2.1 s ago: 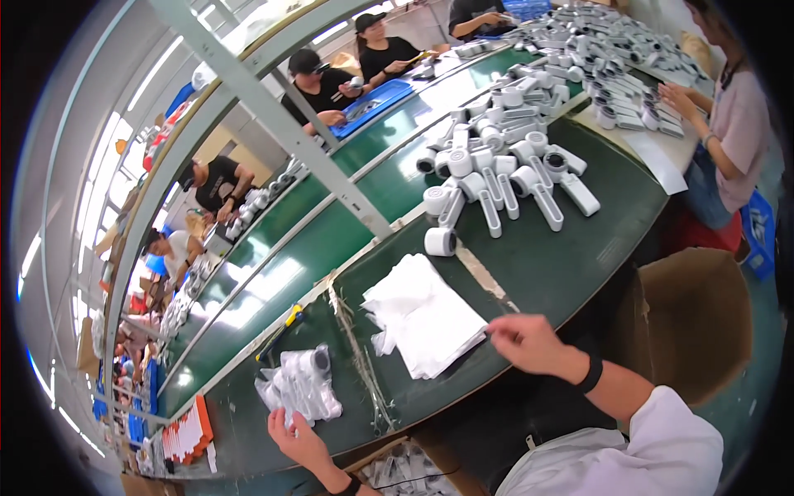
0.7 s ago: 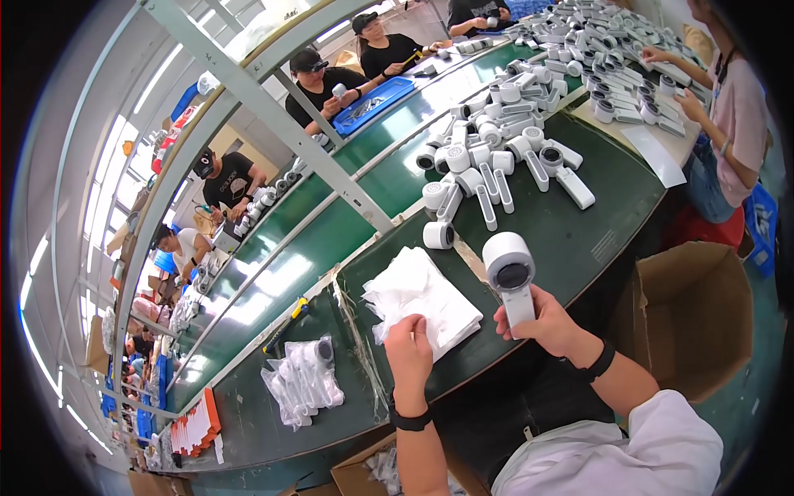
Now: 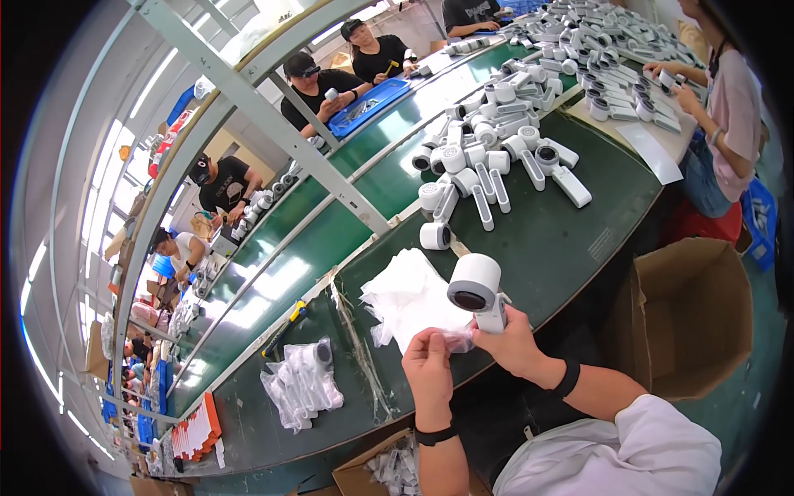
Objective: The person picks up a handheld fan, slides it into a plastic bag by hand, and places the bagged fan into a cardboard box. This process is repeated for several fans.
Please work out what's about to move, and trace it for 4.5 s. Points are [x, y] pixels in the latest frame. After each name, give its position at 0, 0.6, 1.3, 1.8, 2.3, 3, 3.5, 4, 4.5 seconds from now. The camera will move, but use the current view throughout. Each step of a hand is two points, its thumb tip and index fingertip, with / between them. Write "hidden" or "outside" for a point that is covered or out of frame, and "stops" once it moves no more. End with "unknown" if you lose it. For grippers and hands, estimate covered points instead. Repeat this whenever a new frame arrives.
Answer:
white handheld fan: [483, 298] [497, 303] [487, 345] [485, 340] [483, 329] [483, 320] [449, 345] [342, 389] [271, 417]
clear plastic bag: [454, 337] [460, 338] [455, 334] [455, 330] [460, 306] [471, 307] [435, 335] [347, 385] [269, 417]
left hand: [437, 333]/[440, 330] [436, 326]/[439, 323] [446, 330]/[449, 324] [467, 332]/[464, 322] [469, 334]/[450, 316] [473, 348]/[467, 338] [476, 355]/[463, 333] [378, 412]/[361, 401] [287, 431]/[278, 433]
right hand: [472, 332]/[473, 321] [491, 333]/[495, 321] [501, 350]/[479, 328] [490, 350]/[479, 323] [483, 335]/[477, 318] [489, 312]/[479, 310] [483, 318]/[475, 319] [461, 370]/[461, 366] [474, 358]/[475, 355]

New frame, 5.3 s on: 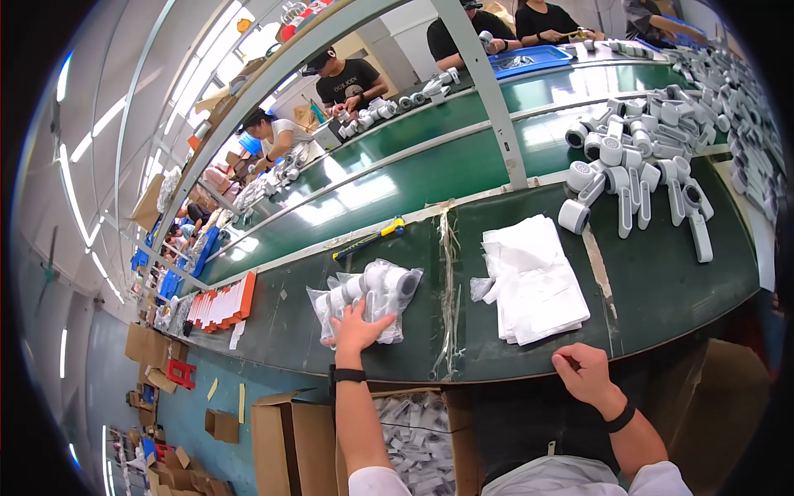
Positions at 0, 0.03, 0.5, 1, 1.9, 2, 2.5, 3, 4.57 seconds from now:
white handheld fan: [328, 315] [328, 315] [325, 315] [326, 315] [324, 320] [324, 321] [325, 324] [327, 321] [317, 330]
clear plastic bag: [325, 312] [326, 312] [323, 312] [324, 312] [323, 318] [323, 318] [324, 322] [325, 318] [314, 329]
bunch of bagged white fans: [372, 300] [373, 300] [369, 301] [369, 300] [368, 305] [368, 305] [368, 305] [369, 302] [354, 313]
left hand: [395, 319]/[361, 300] [394, 319]/[361, 300] [386, 319]/[360, 301] [389, 318]/[360, 302] [336, 336]/[323, 334] [338, 338]/[322, 335] [332, 346]/[318, 345] [390, 322]/[359, 304] [373, 339]/[348, 330]

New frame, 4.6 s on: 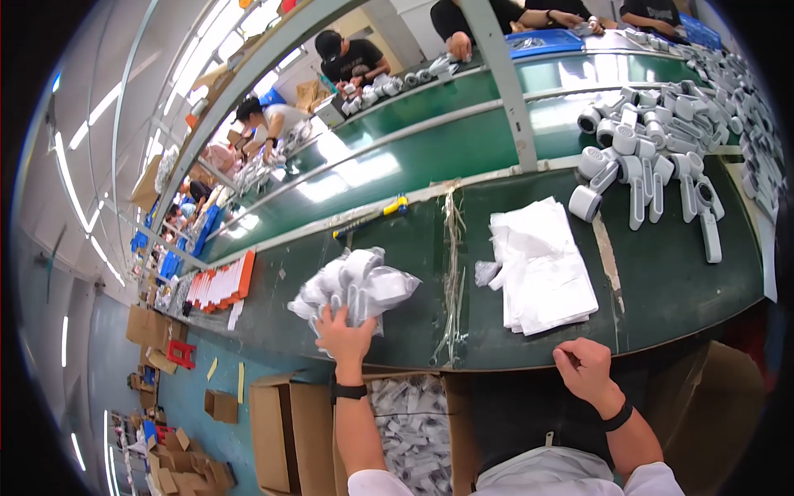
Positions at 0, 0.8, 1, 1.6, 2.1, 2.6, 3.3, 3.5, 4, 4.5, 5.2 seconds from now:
bunch of bagged white fans: [354, 293] [382, 446] [389, 461] [393, 473] [390, 455] [390, 455] hidden hidden hidden hidden hidden
white handheld fan: [708, 224] [708, 224] [708, 224] [708, 224] [708, 224] [708, 224] [708, 224] [708, 219] [714, 236] [646, 288] [643, 289]
left hand: [372, 320]/[346, 310] [402, 455]/[385, 463] [415, 467]/[401, 475] outside/[415, 490] [440, 472]/[445, 467] [399, 445]/[398, 440] [471, 328]/[467, 320] [468, 327]/[464, 319] [499, 321]/[498, 308] [545, 300]/[541, 293] [534, 289]/[532, 276]
right hand: [558, 351]/[561, 351] [572, 344]/[573, 345] [580, 338]/[581, 339] [590, 331]/[591, 330] [592, 327]/[593, 328] [579, 332]/[579, 334] [676, 264]/[686, 253] [700, 245]/[719, 231] [699, 271]/[695, 248] [621, 322]/[618, 298] [617, 322]/[616, 298]

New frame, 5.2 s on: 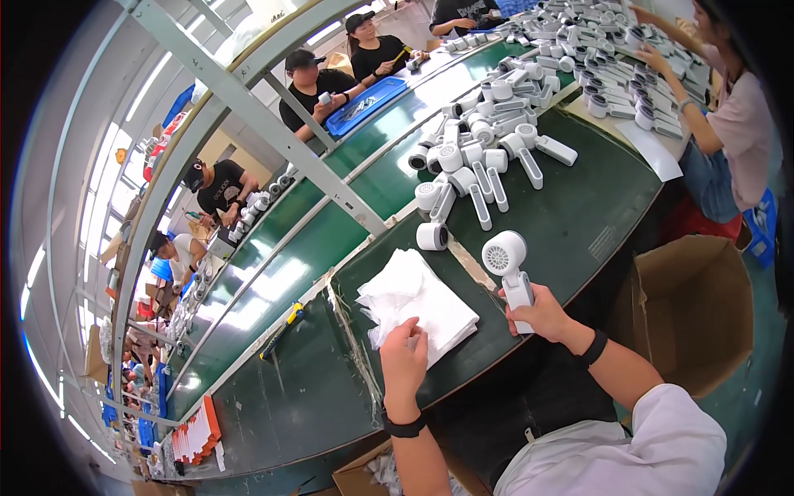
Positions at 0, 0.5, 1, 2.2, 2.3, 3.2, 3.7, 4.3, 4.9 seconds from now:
white handheld fan: [512, 277] [515, 276] [491, 282] [493, 340] [493, 338] [472, 319] [416, 353] [324, 380] [326, 380]
clear plastic bag: [409, 335] [417, 323] [459, 343] [453, 331] [453, 329] [469, 314] [419, 346] [323, 379] [325, 380]
left hand: [421, 330]/[415, 320] [412, 324]/[409, 315] [441, 339]/[436, 325] [447, 335]/[450, 328] [447, 334]/[449, 328] [472, 355]/[464, 342] [439, 377]/[439, 352] [336, 393]/[323, 397] [339, 399]/[334, 397]
right hand: [511, 314]/[501, 296] [510, 314]/[502, 296] [479, 323]/[482, 304] [510, 363]/[487, 328] [508, 360]/[487, 324] [485, 325]/[483, 307] [479, 333]/[477, 326] [485, 269]/[487, 253] [483, 210]/[488, 188]

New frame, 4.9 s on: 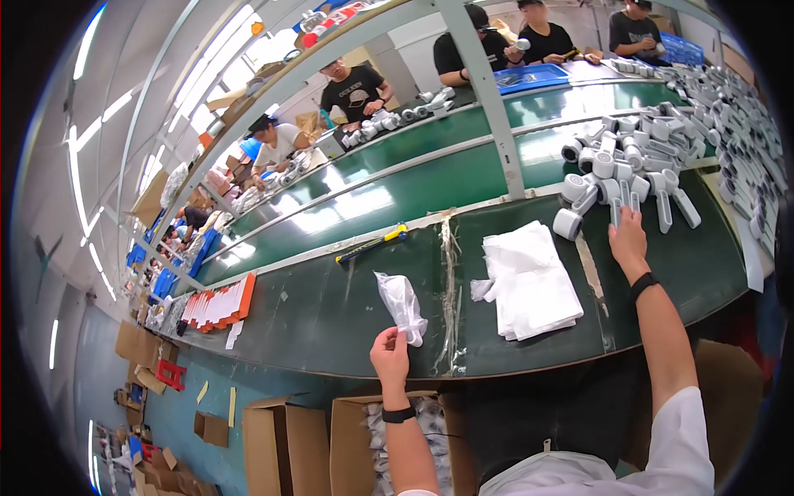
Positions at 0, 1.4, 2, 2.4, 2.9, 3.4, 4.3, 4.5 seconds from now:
white handheld fan: [614, 203] [610, 293] [609, 296] [609, 295] [610, 295] [608, 290] [620, 354] [595, 380]
clear plastic bag: hidden hidden hidden hidden [526, 307] [565, 321] [561, 326] [565, 330]
left hand: [403, 331]/[398, 327] [384, 352]/[380, 345] [544, 319]/[536, 310] [543, 310]/[539, 307] [536, 299]/[532, 294] [552, 314]/[555, 311] [559, 306]/[560, 306] [563, 306]/[564, 304]
right hand: [612, 225]/[625, 209] [599, 332]/[604, 304] [598, 332]/[604, 305] [598, 332]/[604, 306] [597, 331]/[604, 306] [579, 324]/[596, 306] [614, 376]/[610, 344] [600, 395]/[591, 353]

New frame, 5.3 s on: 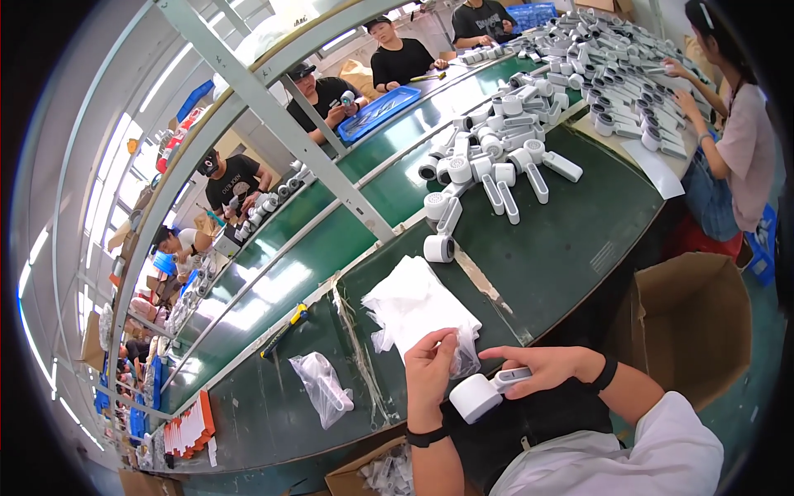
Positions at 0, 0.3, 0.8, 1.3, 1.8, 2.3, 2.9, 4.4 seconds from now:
white handheld fan: [495, 387] [499, 378] [486, 379] [486, 366] [482, 347] [480, 344] [474, 344] [354, 387]
clear plastic bag: [463, 352] [457, 347] [458, 346] [458, 338] [456, 321] [454, 321] [461, 327] [358, 384]
left hand: [452, 336]/[454, 331] [447, 335]/[450, 330] [447, 333]/[449, 327] [449, 340]/[450, 335] [468, 349]/[464, 342] [465, 350]/[440, 334] [478, 355]/[478, 350] [393, 402]/[375, 389]
right hand: [509, 393]/[483, 362] [509, 389]/[485, 364] [499, 387]/[472, 351] [496, 373]/[476, 341] [483, 358]/[474, 329] [480, 352]/[473, 320] [478, 351]/[474, 316] [484, 353]/[483, 346]

